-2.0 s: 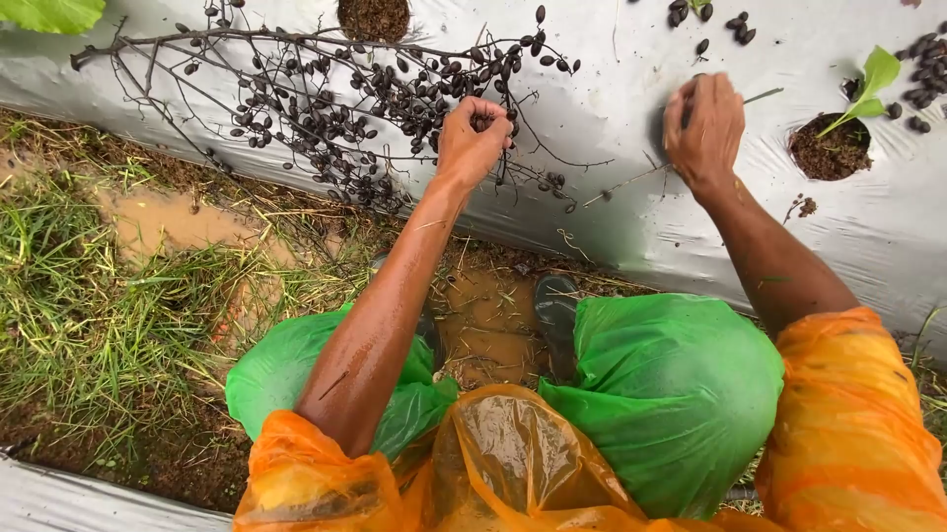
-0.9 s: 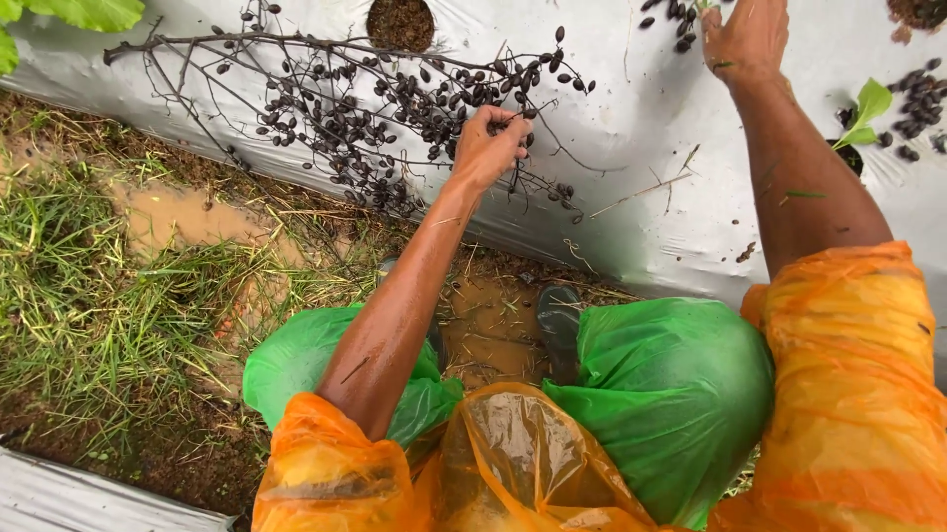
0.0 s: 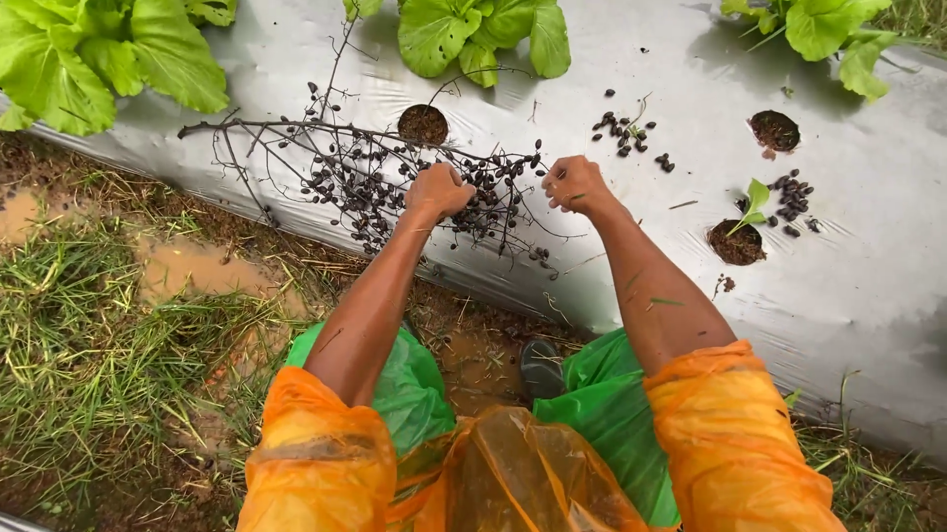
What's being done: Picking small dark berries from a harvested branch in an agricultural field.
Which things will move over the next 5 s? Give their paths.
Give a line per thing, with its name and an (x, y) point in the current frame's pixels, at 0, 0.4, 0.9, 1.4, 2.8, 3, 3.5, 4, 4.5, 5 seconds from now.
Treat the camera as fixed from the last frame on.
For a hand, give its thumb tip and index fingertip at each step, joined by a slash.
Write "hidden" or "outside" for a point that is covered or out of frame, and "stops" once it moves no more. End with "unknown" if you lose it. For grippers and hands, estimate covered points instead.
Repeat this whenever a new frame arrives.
left hand: (471, 191)/(462, 191) (468, 184)/(460, 174) (462, 178)/(444, 165) (452, 157)/(453, 164) (456, 148)/(457, 154) (456, 148)/(458, 154) (451, 143)/(460, 152) (457, 146)/(466, 154) (488, 152)/(488, 172) (483, 165)/(479, 169)
right hand: (549, 181)/(546, 186) (530, 186)/(531, 195) (526, 175)/(526, 168) (524, 161)/(520, 162) (518, 155)/(511, 158) (519, 167)/(512, 165) (488, 147)/(480, 155) (484, 158)/(487, 161) (492, 171)/(494, 174) (499, 169)/(496, 177)

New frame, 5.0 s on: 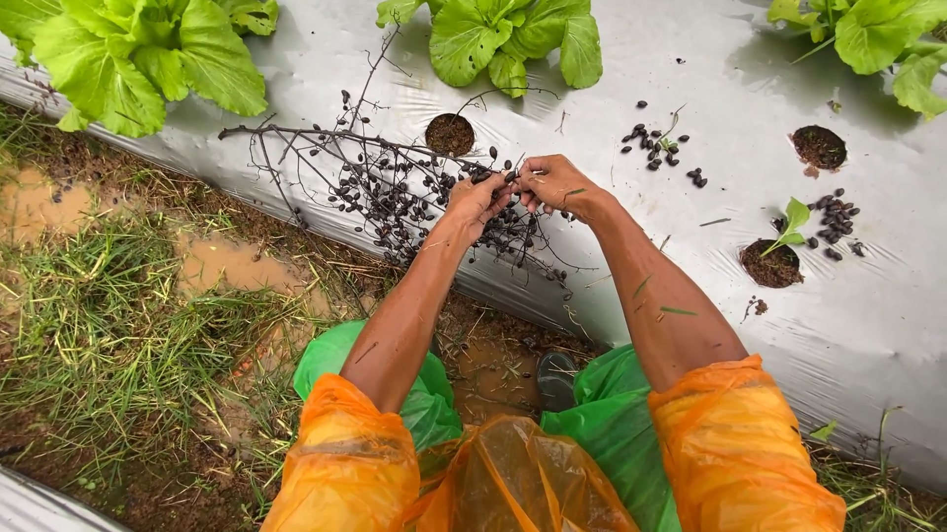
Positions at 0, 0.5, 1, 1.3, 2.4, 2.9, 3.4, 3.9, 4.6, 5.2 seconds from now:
left hand: (506, 176)/(502, 179) (503, 179)/(498, 178) (504, 176)/(498, 177) (499, 180)/(492, 179) (497, 178)/(490, 178) (502, 179)/(494, 178) (497, 177)/(487, 175) (492, 181)/(488, 177) (485, 180)/(489, 176) (485, 177)/(489, 174)
right hand: (522, 181)/(518, 189) (525, 189)/(522, 189) (523, 186)/(523, 187) (518, 196)/(518, 195) (524, 193)/(517, 196) (533, 195)/(519, 197) (523, 190)/(519, 193) (522, 187)/(517, 192) (526, 201)/(502, 188) (527, 209)/(499, 192)

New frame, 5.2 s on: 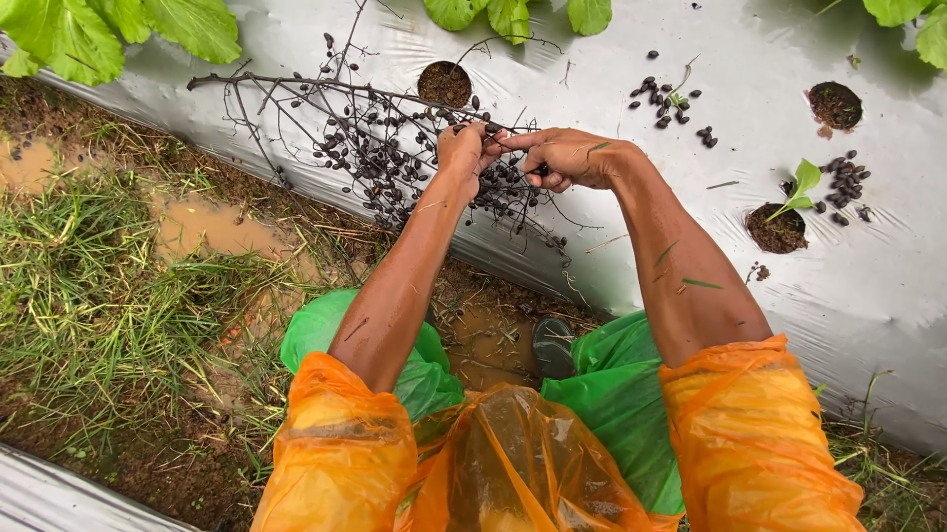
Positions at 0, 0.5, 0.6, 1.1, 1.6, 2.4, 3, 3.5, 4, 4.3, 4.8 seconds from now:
handful of dark berries: hidden hidden hidden hidden hidden hidden (476, 134) (476, 134) (475, 134) (480, 141) (495, 140)
handful of dark berries: (540, 168) (538, 151) (539, 147) (537, 153) (534, 155) (563, 134) (563, 136) (567, 138) (573, 136) (595, 126) (654, 111)
left hand: (484, 131)/(489, 128) (485, 131)/(484, 128) (485, 130)/(481, 126) (487, 130)/(481, 125) (485, 128)/(483, 125) (489, 125)/(480, 124) (499, 134)/(486, 127) (499, 135)/(488, 128) (499, 135)/(489, 129) (503, 145)/(495, 137) (517, 140)/(511, 139)
right hand: (531, 166)/(500, 148) (521, 128)/(519, 145) (525, 124)/(520, 143) (528, 144)/(514, 145) (521, 146)/(496, 138) (557, 119)/(556, 120) (551, 124)/(556, 123) (554, 123)/(558, 123) (558, 117)/(559, 117) (589, 108)/(587, 108) (652, 113)/(648, 91)

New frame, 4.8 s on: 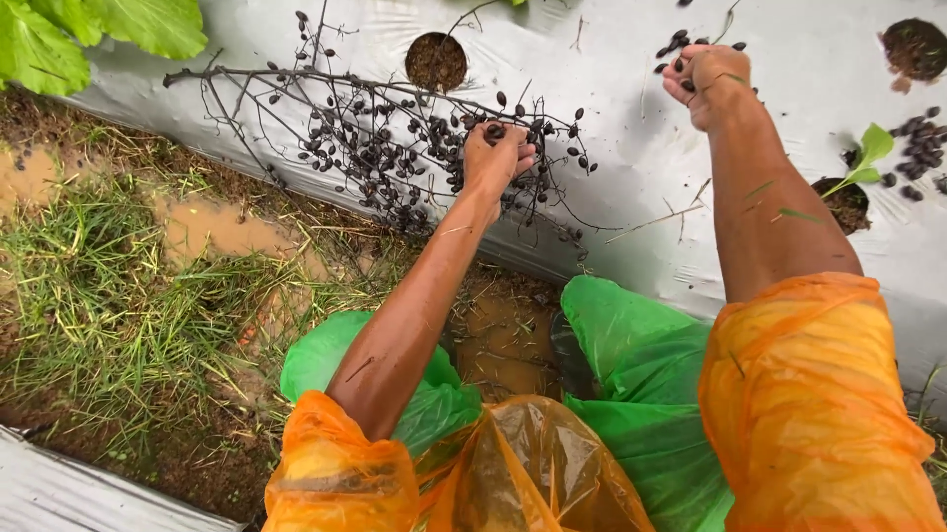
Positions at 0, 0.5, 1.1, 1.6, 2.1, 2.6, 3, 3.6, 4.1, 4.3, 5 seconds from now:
handful of dark berries: (687, 80) (673, 62) (667, 66) (653, 64) (639, 61) stops
left hand: (519, 133)/(514, 130) (517, 134)/(510, 127) (519, 131)/(512, 128) (519, 130)/(512, 126) (514, 131)/(509, 128) (510, 131)/(504, 128) (517, 136)/(513, 128) (491, 117)/(508, 119) (480, 124)/(504, 122) (476, 127)/(495, 125) (464, 135)/(468, 119)
right hand: (685, 79)/(680, 51) (674, 67)/(671, 47) (671, 77)/(663, 53) (680, 44)/(669, 34) (694, 47)/(687, 36) (649, 108)/(667, 126) (690, 92)/(672, 82) (601, 106)/(596, 104) (514, 128)/(529, 81) (516, 123)/(521, 66) (541, 110)/(543, 104)

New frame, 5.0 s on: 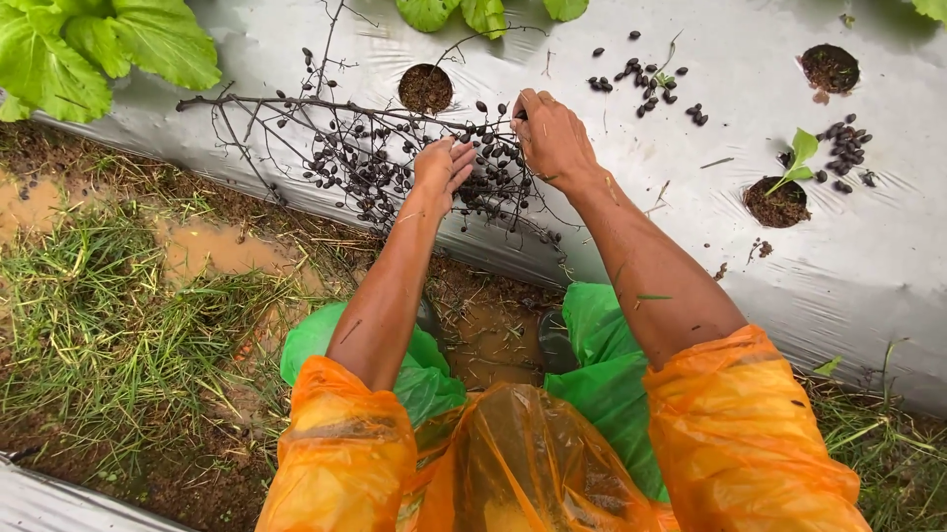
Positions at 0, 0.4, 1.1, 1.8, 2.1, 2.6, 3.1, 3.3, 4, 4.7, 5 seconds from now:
left hand: (452, 147)/(455, 136) (459, 134)/(458, 127) (458, 139)/(457, 139) (464, 150)/(460, 149) (465, 148)/(461, 148) (466, 144)/(462, 146) (463, 147)/(459, 148) (463, 143)/(457, 149) (473, 146)/(465, 149) stops
right hand: (518, 121)/(519, 117) (530, 113)/(521, 116) (565, 88)/(554, 97) (488, 142)/(505, 153) (510, 132)/(518, 141) (530, 121)/(521, 122) (519, 112)/(506, 116) (472, 135)/(484, 133) (496, 151)/(499, 159) (502, 152)/(488, 163) (515, 153)/(489, 163)

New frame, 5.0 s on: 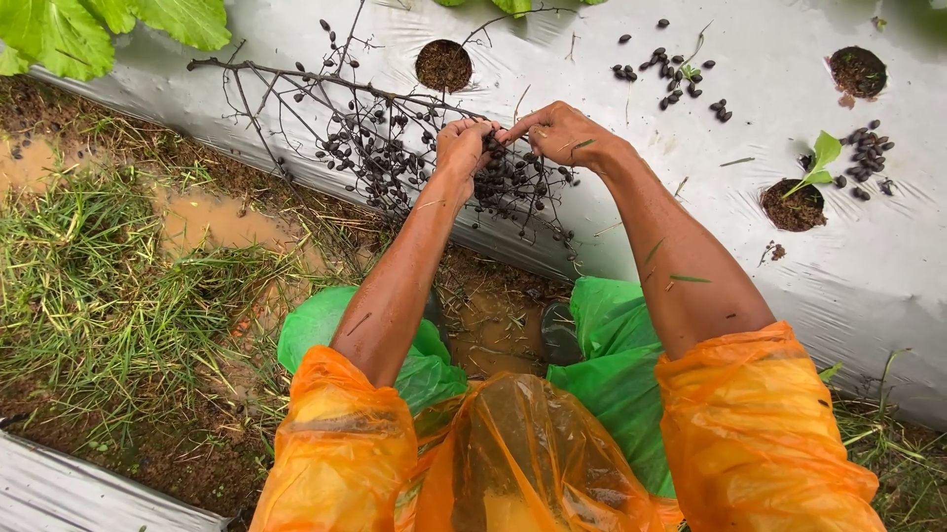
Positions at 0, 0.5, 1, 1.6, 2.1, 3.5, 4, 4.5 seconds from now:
right hand: (535, 138)/(506, 147) (514, 147)/(502, 158) (508, 146)/(501, 140) (509, 138)/(508, 141) (505, 150)/(513, 150) (517, 147)/(508, 158) (528, 141)/(512, 153) (521, 130)/(515, 144)

